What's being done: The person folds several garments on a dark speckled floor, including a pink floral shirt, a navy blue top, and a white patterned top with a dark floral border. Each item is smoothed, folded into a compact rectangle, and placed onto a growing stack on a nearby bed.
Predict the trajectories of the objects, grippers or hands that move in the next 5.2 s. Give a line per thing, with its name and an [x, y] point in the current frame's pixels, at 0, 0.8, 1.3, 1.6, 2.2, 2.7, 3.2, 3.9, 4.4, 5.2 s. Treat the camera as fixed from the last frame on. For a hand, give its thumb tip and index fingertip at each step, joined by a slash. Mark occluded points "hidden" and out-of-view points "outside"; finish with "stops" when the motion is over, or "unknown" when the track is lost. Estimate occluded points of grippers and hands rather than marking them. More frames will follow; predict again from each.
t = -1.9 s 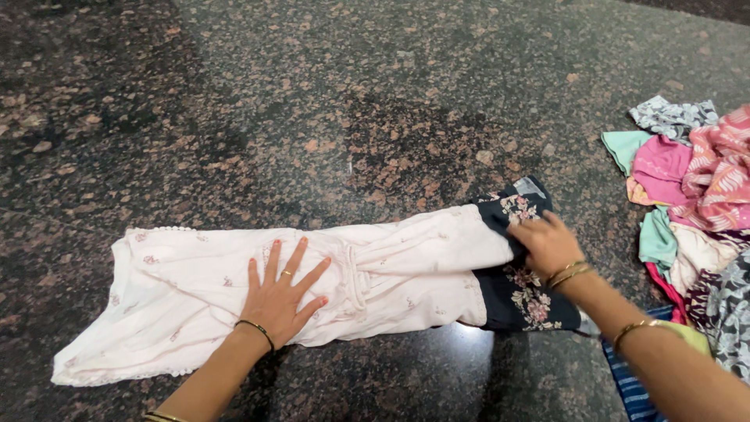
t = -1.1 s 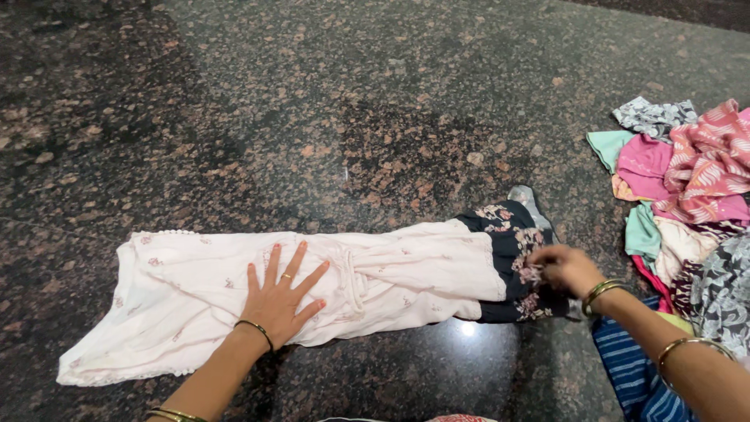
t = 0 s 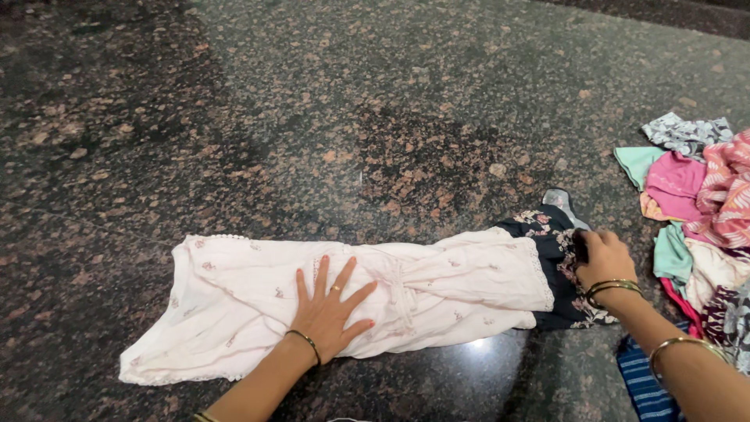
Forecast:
white lace top with dark floral border: [375, 299] [395, 308] [394, 306] [396, 306] [381, 304] [324, 302] [324, 298] [323, 304] [319, 304] [359, 293]
left hand: [371, 322]/[373, 282] [412, 274]/[412, 244] [411, 274]/[411, 245] [411, 274]/[411, 245] [418, 285]/[420, 249] [360, 281]/[364, 267] [391, 294]/[367, 268] [408, 302]/[417, 251] [414, 316]/[394, 250] [407, 311]/[409, 264]
right hand: [584, 260]/[587, 235] [564, 229]/[567, 222] [579, 222]/[573, 215] [567, 269]/[567, 232] [576, 284]/[580, 276] [457, 250]/[468, 218] [420, 267]/[415, 250] [431, 282]/[420, 257] [391, 257]/[394, 233] [473, 249]/[496, 229]

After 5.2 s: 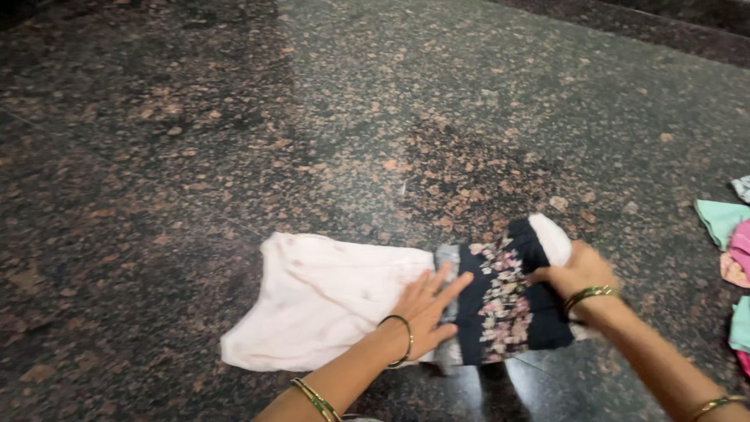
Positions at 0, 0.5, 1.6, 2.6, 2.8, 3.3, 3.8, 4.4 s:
white lace top with dark floral border: [404, 300] [365, 307] [356, 310] [356, 272] [354, 273] [360, 275] stops
left hand: [450, 327]/[459, 280] [306, 263]/[324, 267] [327, 278]/[314, 298] [292, 258]/[291, 283] [320, 271]/[308, 267] [312, 261]/[330, 270] [319, 280]/[307, 288] [343, 285]/[329, 255]
right hand: [529, 278]/[556, 262] [301, 314]/[314, 273] [397, 307]/[395, 288] [350, 330]/[352, 304] [372, 291]/[378, 278] [397, 285]/[408, 276] [395, 295]/[411, 282] [354, 285]/[357, 249]

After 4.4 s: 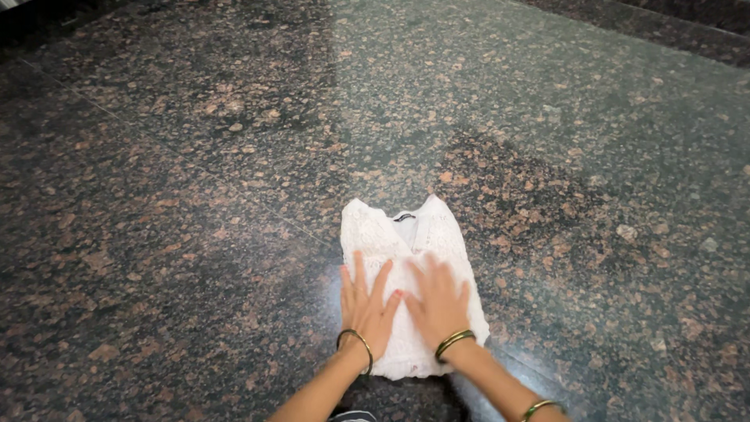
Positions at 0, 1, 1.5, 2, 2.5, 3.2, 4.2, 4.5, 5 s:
white lace top with dark floral border: [410, 291] outside hidden hidden hidden hidden hidden hidden hidden
left hand: [398, 297]/[385, 265] outside unknown

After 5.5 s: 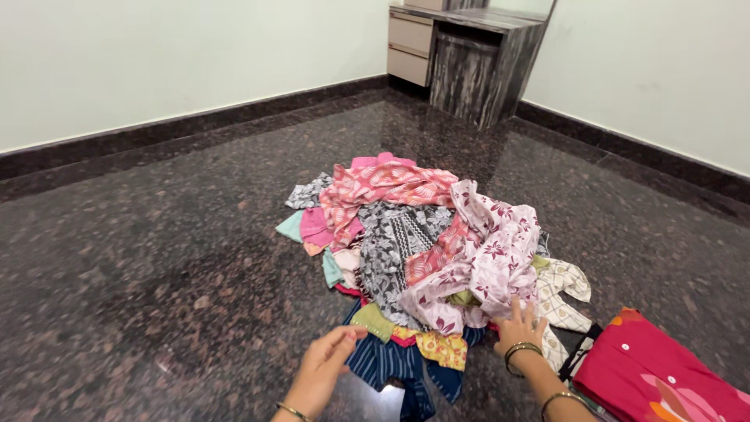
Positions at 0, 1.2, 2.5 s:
pale pink garment with maroon flowers: [486, 264] [161, 421] [253, 356]
left hand: [350, 337]/[363, 333] outside/[35, 404] outside
right hand: [504, 346]/[498, 320] [284, 291]/[274, 287] outside

